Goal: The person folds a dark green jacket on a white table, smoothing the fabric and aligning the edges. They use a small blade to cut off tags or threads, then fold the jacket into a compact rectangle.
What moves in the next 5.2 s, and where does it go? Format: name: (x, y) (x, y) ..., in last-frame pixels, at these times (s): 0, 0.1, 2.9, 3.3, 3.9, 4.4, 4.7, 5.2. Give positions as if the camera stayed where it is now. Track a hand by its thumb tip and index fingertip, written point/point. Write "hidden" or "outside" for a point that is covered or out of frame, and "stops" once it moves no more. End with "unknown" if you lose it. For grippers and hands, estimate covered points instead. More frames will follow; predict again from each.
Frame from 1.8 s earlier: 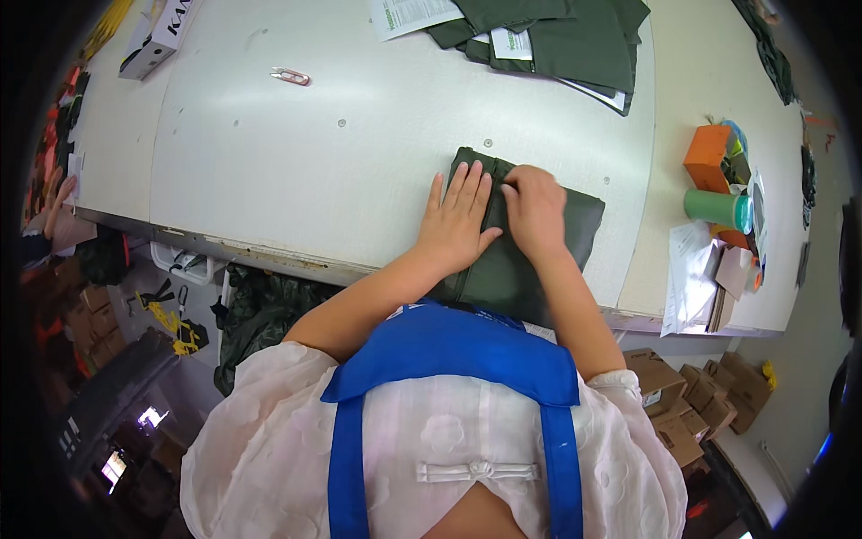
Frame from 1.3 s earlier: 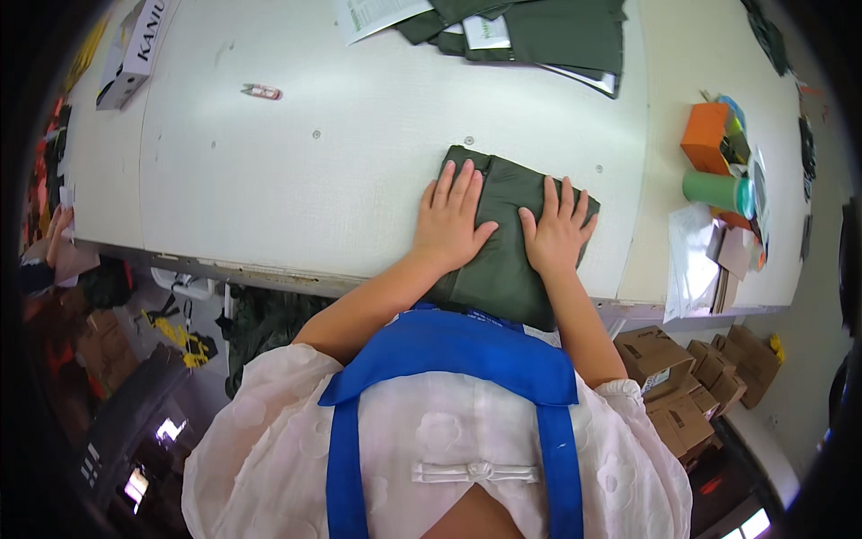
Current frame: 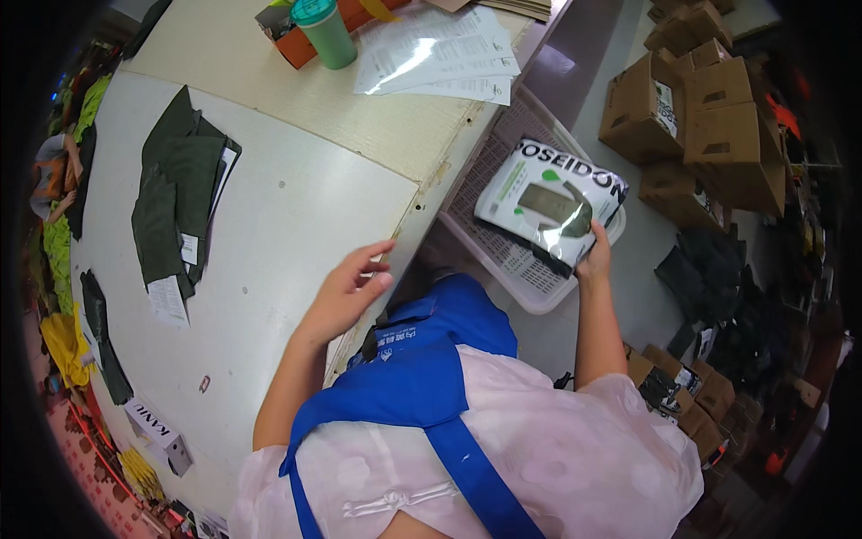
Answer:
green packaged jacket pouch with printed label: (550, 205) (549, 183) hidden hidden hidden hidden hidden hidden
dark green rain jacket: hidden hidden hidden (393, 431) (387, 458) outside outside (120, 374)
left hand: (387, 278)/(392, 245) (376, 266)/(379, 230) outside (388, 405)/(365, 417) (408, 442)/(404, 440) outside unknown
right hand: (591, 221)/(583, 211) (587, 200)/(580, 192) (366, 411)/(360, 405) (379, 383)/(372, 375) (372, 413)/(369, 400) outside unknown

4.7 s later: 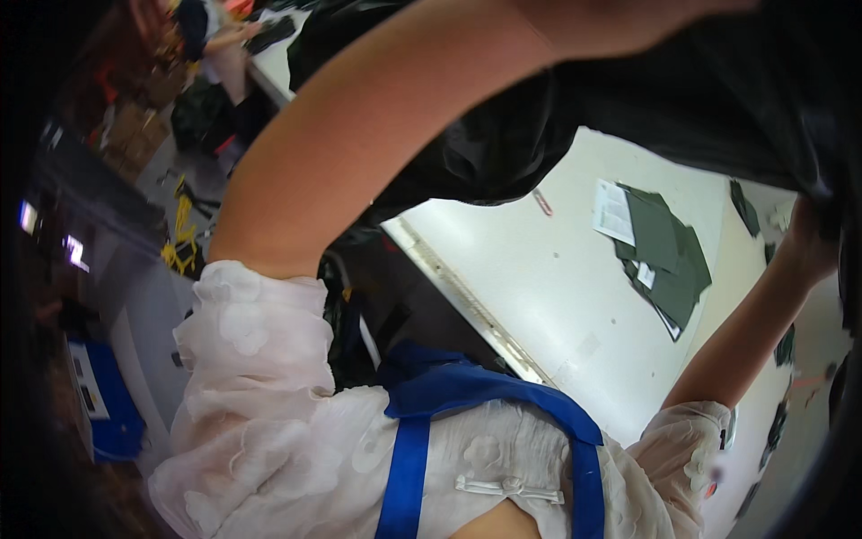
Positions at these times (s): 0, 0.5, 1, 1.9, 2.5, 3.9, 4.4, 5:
dark green rain jacket: (633, 94) (717, 284) (621, 293) (630, 290) (609, 227) (681, 187) (692, 213) (718, 155)
small red thread snips: (541, 202) (541, 202) (519, 185) (456, 135) stops
left hand: (723, 10)/outside (699, 266)/(702, 259) (524, 219)/(530, 204) (617, 218)/(621, 218) (495, 138)/(506, 150) (614, 93)/(611, 81) (704, 23)/(694, 30) (673, 54)/(676, 37)

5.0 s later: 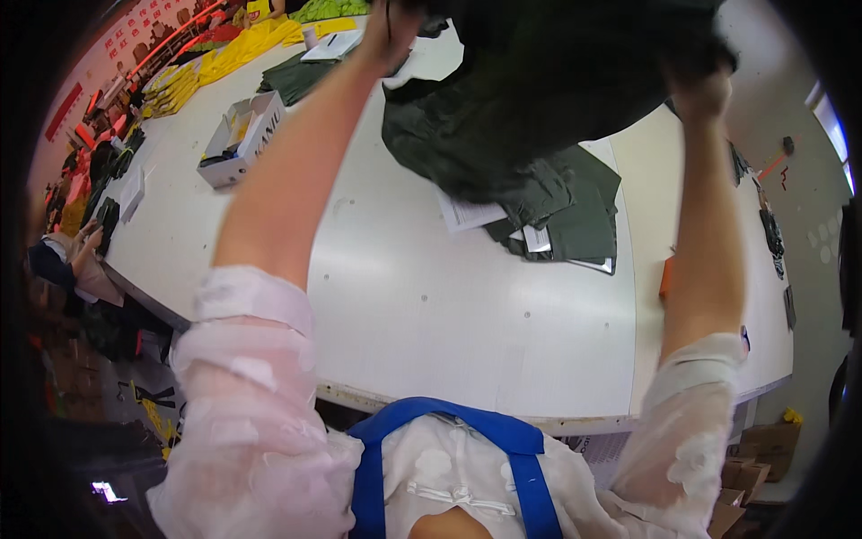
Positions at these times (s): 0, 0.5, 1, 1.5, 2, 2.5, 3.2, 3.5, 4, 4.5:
dark green rain jacket: (545, 81) (459, 205) (461, 207) (453, 241) (450, 226) (448, 246) (428, 248) (444, 253) (442, 264) (447, 273)
left hand: (409, 3)/outside (382, 296)/(381, 266) (448, 276)/(426, 250) (407, 363)/(412, 341) (412, 364)/(410, 330) (447, 335)/(448, 298) (407, 357)/(412, 326) (349, 386)/(350, 365) (359, 343)/(355, 343) (369, 343)/(364, 336)
right hand: (706, 51)/(684, 25) (525, 293)/(548, 273) (456, 329)/(451, 324) (428, 340)/(421, 316) (470, 289)/(473, 260) (471, 306)/(441, 307) (487, 366)/(491, 354) (512, 402)/(509, 392) (445, 402)/(450, 381) (426, 419)/(435, 406)

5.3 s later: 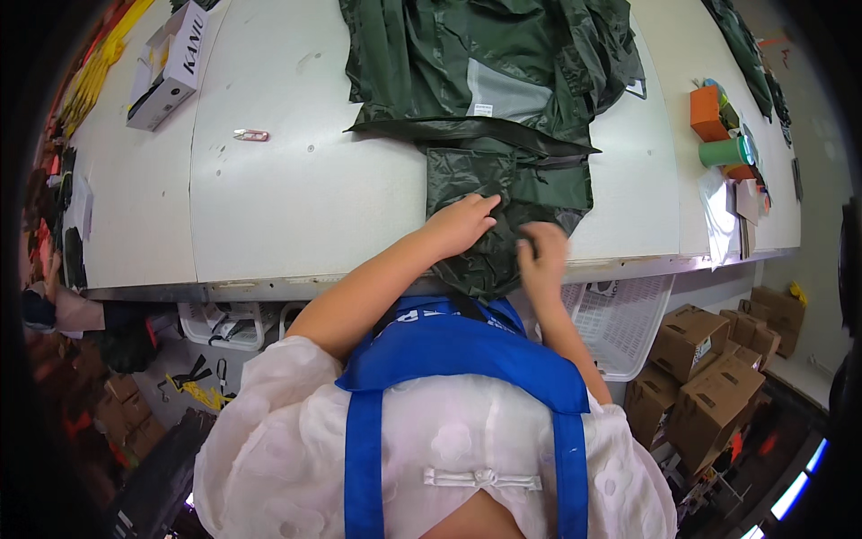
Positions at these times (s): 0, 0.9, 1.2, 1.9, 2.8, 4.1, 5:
dark green rain jacket: (488, 88) (488, 83) (486, 71) (461, 33) stops
left hand: (487, 223)/(496, 196) (478, 225)/(491, 196) (444, 177)/(453, 161) (478, 211)/(476, 207) (486, 211)/(487, 186) (473, 155)/(469, 152) (544, 187)/(540, 172)
right hand: (515, 252)/(530, 225) (540, 244)/(524, 217) (513, 195)/(521, 198) (499, 228)/(495, 209) (501, 163)/(506, 160) (527, 162)/(531, 143) (532, 176)/(535, 163)

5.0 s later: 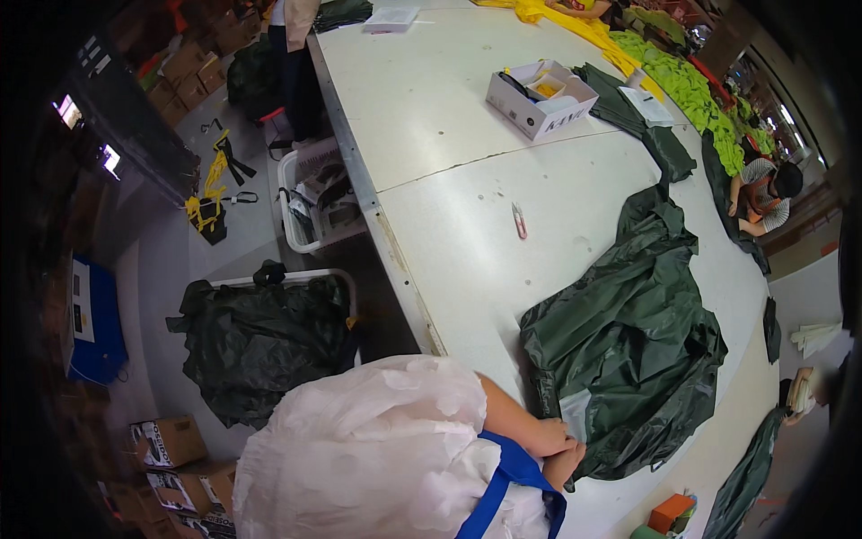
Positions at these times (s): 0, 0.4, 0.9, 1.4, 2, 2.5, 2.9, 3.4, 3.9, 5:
dark green rain jacket: (630, 350) (625, 353) (623, 359) (617, 380) (614, 407) (606, 396) (616, 386) (614, 390) (622, 397) (606, 422)
small red thread snips: (519, 221) (519, 221) (519, 221) (519, 221) (519, 221) (509, 219) (542, 276) (578, 415) (623, 386) (529, 444)
left hand: (553, 454)/(559, 446) (542, 466)/(548, 458) (547, 463)/(547, 462) (544, 397)/(543, 396) (503, 471)/(507, 477) (506, 251)/(507, 231) (529, 284)/(527, 280) (590, 280)/(588, 285) (579, 322)/(595, 336) (514, 372)/(535, 359)
right hand: (554, 443)/(562, 439) (550, 470)/(555, 465) (549, 473)/(557, 467) (548, 494)/(552, 496) (524, 431)/(544, 419) (503, 511)/(501, 512) (536, 419)/(543, 408) (574, 406)/(562, 399) (617, 379)/(609, 365) (508, 421)/(517, 426)

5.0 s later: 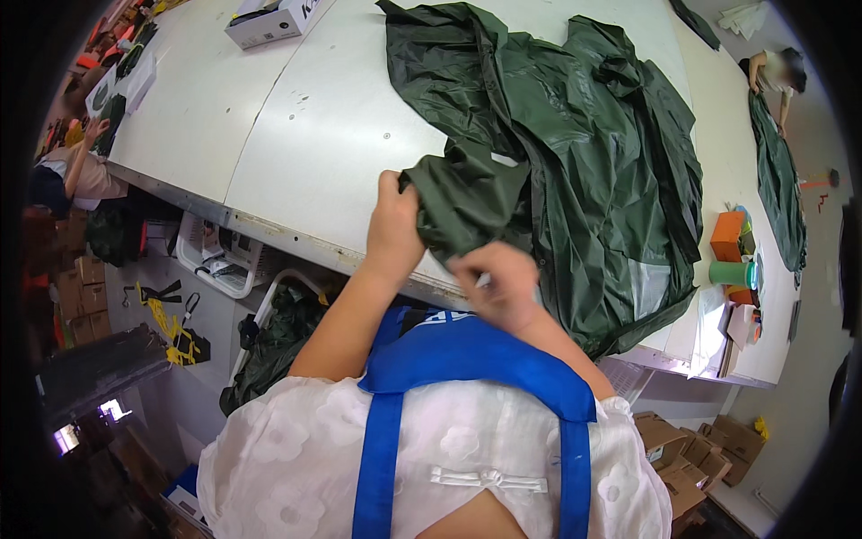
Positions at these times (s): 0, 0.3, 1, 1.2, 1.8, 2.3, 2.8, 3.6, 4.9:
dark green rain jacket: (566, 175) (556, 172) (551, 177) (544, 170) (558, 194) (585, 185) (514, 201) (535, 186) (509, 203)
small red thread snips: (482, 279) (501, 233) (546, 219) (574, 201) (684, 251) (735, 292) (688, 248) (642, 220) (568, 239)
left hand: (424, 216)/(427, 184) (400, 226)/(397, 193) (254, 162)/(247, 134) (482, 185)/(471, 158) (497, 163)/(485, 135) (320, 60)/(331, 53) (503, 176)/(511, 146) (550, 282)/(561, 282) (528, 316)/(528, 317)
right hand: (456, 269)/(464, 267) (488, 233)/(493, 220) (533, 225)/(541, 225) (553, 216)/(563, 220) (677, 254)/(666, 247) (731, 294)/(727, 289) (681, 252)/(680, 259) (626, 245)/(621, 206) (543, 267)/(547, 249)

